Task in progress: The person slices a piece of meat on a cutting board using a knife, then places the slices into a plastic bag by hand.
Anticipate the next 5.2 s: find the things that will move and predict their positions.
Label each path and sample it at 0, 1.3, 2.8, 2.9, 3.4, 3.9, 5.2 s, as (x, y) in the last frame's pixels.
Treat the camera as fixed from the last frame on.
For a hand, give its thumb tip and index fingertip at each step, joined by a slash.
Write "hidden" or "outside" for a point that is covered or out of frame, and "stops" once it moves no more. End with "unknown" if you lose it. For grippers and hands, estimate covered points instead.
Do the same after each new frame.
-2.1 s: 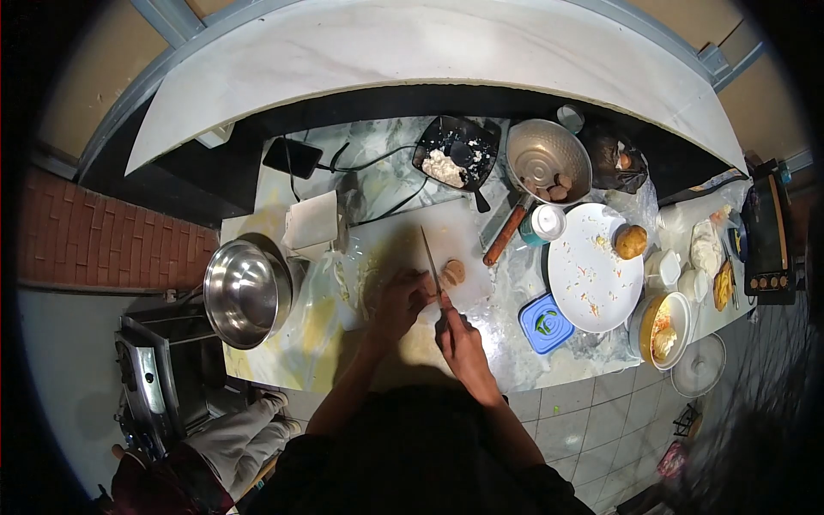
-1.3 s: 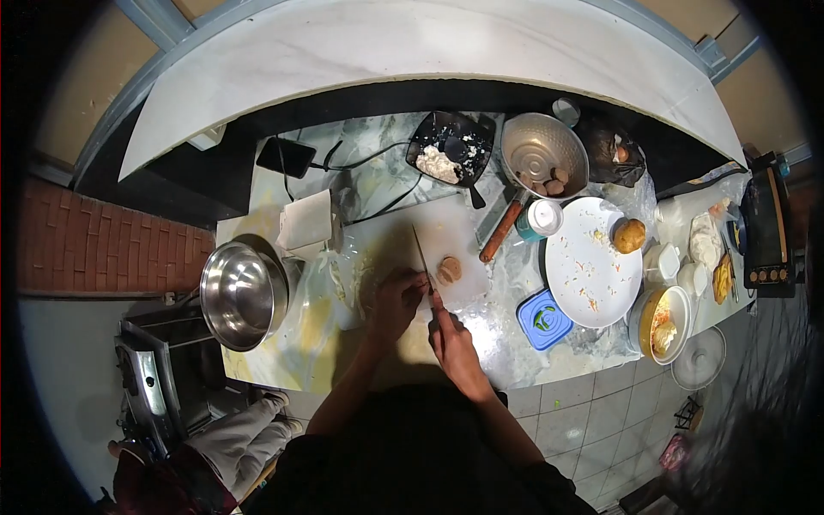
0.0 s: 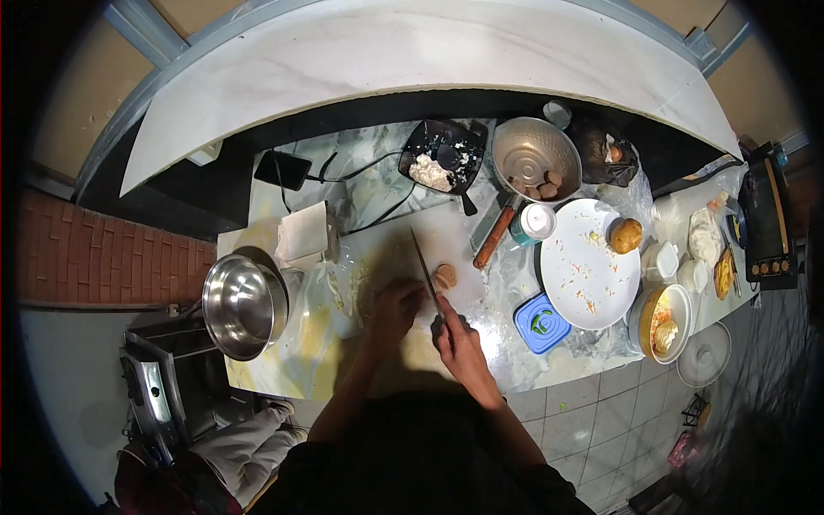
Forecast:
kitchen knife: (434, 297) (431, 295) (441, 324) (448, 326) (491, 324) (494, 311) (427, 308)
piece of brown meat: hidden hidden hidden hidden hidden (435, 283) (408, 296)
left hand: (418, 295)/(420, 286) (421, 297)/(414, 277) (425, 288)/(433, 272) (423, 282)/(427, 272) (432, 269)/(425, 261) (440, 287)/(438, 273) (409, 289)/(409, 278)
right hand: (445, 334)/(444, 297) (444, 336)/(442, 306) (461, 356)/(453, 328) (467, 359)/(459, 331) (513, 365)/(504, 334) (506, 350)/(504, 321) (438, 344)/(436, 307)

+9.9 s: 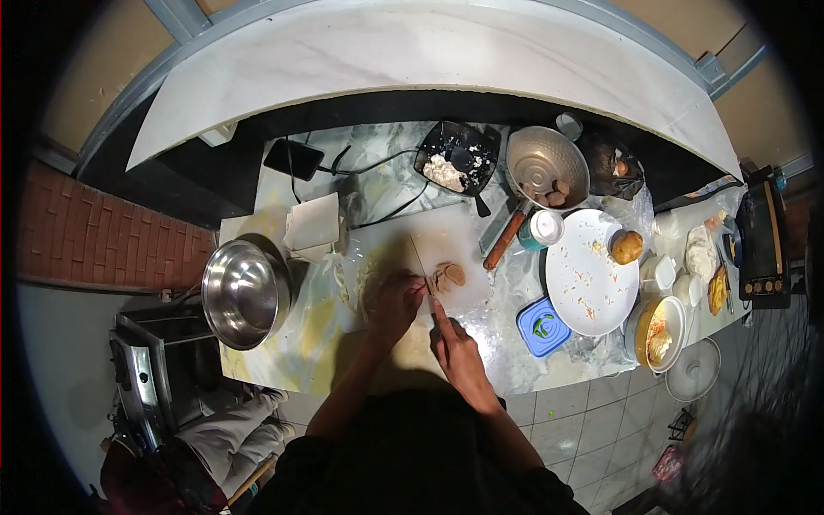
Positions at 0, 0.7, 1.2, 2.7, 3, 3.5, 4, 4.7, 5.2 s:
kitchen knife: (430, 296) (438, 300) (438, 300) (457, 306) (476, 301) (479, 304) (480, 302) (485, 303) (432, 305)
piece of brown meat: hidden hidden hidden hidden hidden hidden hidden (446, 251) (399, 285)
left hand: (421, 290)/(421, 280) (425, 289)/(423, 278) (424, 290)/(422, 270) (429, 277)/(430, 262) (438, 276)/(441, 265) (459, 285)/(456, 263) (461, 281)/(461, 268) (448, 250)/(446, 252) (405, 284)/(402, 277)
right hand: (442, 343)/(442, 302) (450, 336)/(448, 298) (448, 335)/(447, 298) (464, 337)/(464, 297) (479, 327)/(484, 292) (485, 330)/(490, 296) (486, 327)/(491, 294) (486, 328)/(495, 296) (446, 338)/(445, 304)

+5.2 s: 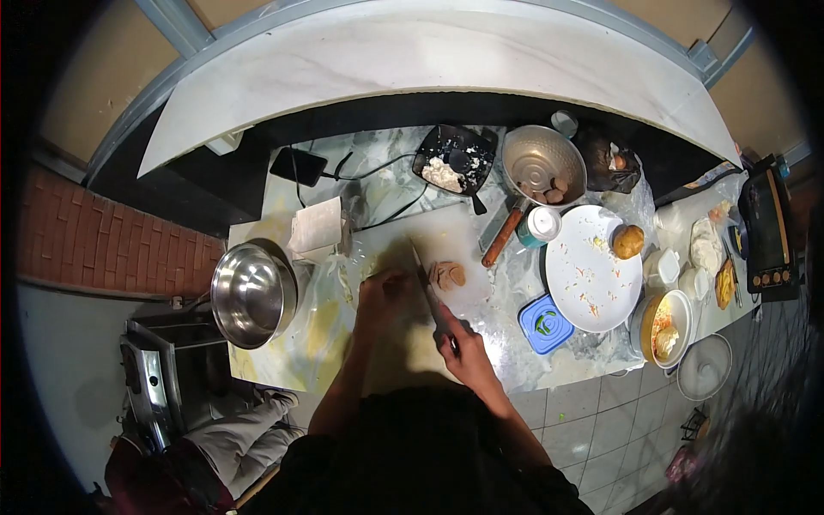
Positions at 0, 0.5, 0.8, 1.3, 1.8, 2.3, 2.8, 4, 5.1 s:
piece of brown meat: (400, 285) (421, 289) (426, 293) (427, 294) (424, 295) (427, 294) (426, 291) (426, 293) hidden
left hand: (407, 283)/(404, 277) (422, 285)/(423, 277) (424, 292)/(422, 276) (425, 299)/(424, 278) (425, 298)/(424, 282) (424, 297)/(423, 281) (421, 293)/(424, 277) (419, 293)/(424, 277) (419, 294)/(418, 282)

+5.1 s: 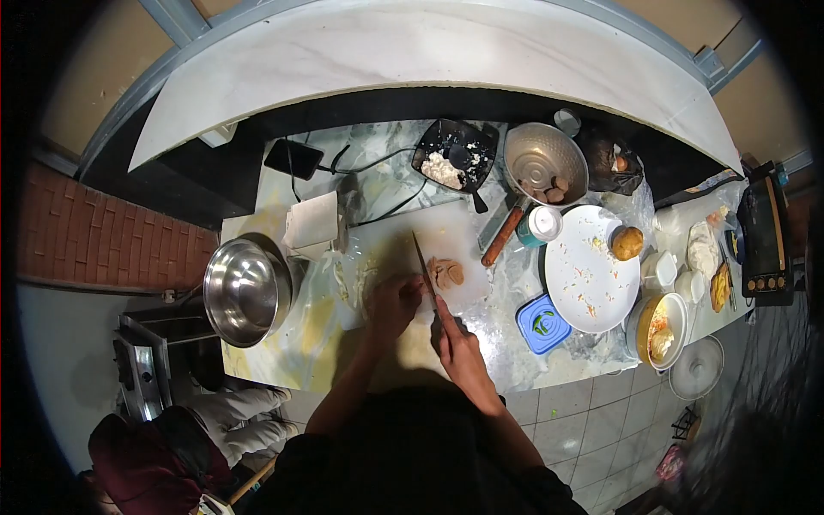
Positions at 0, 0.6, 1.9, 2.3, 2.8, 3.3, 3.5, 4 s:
kitchen knife: (434, 297) (457, 294) (478, 299) (478, 299) (445, 295) (433, 298) stops
piece of brown meat: hidden hidden (449, 269) (444, 264) (406, 285) (416, 288) (419, 285) (423, 291)
left hand: (417, 292)/(416, 280) (417, 285)/(415, 270) (455, 268)/(452, 268) (449, 260)/(444, 264) (406, 274)/(409, 270) (418, 286)/(414, 277) (416, 280)/(416, 276) (423, 296)/(423, 282)
right hand: (446, 338)/(444, 298) (465, 323)/(468, 288) (485, 328)/(489, 292) (485, 326)/(490, 293) (457, 334)/(459, 297) (444, 337)/(442, 299) stops

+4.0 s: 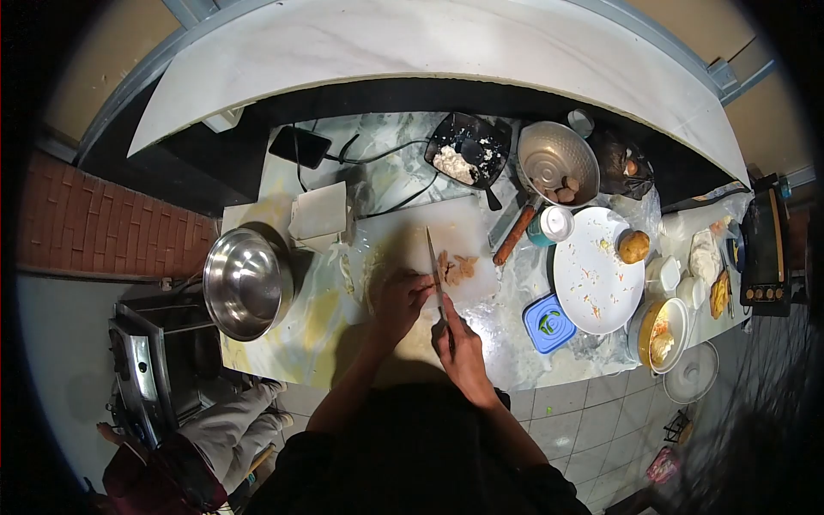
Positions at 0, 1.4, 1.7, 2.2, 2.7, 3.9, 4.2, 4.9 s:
kitchen knife: (439, 291) (436, 289) (435, 291) (437, 292) (436, 292) (442, 295) (443, 292) (464, 299)
right hand: (447, 335)/(449, 296) (444, 332)/(446, 292) (444, 333)/(445, 292) (446, 336)/(447, 293) (447, 333)/(446, 293) (454, 333)/(450, 295) (454, 324)/(453, 288) (471, 316)/(468, 283)

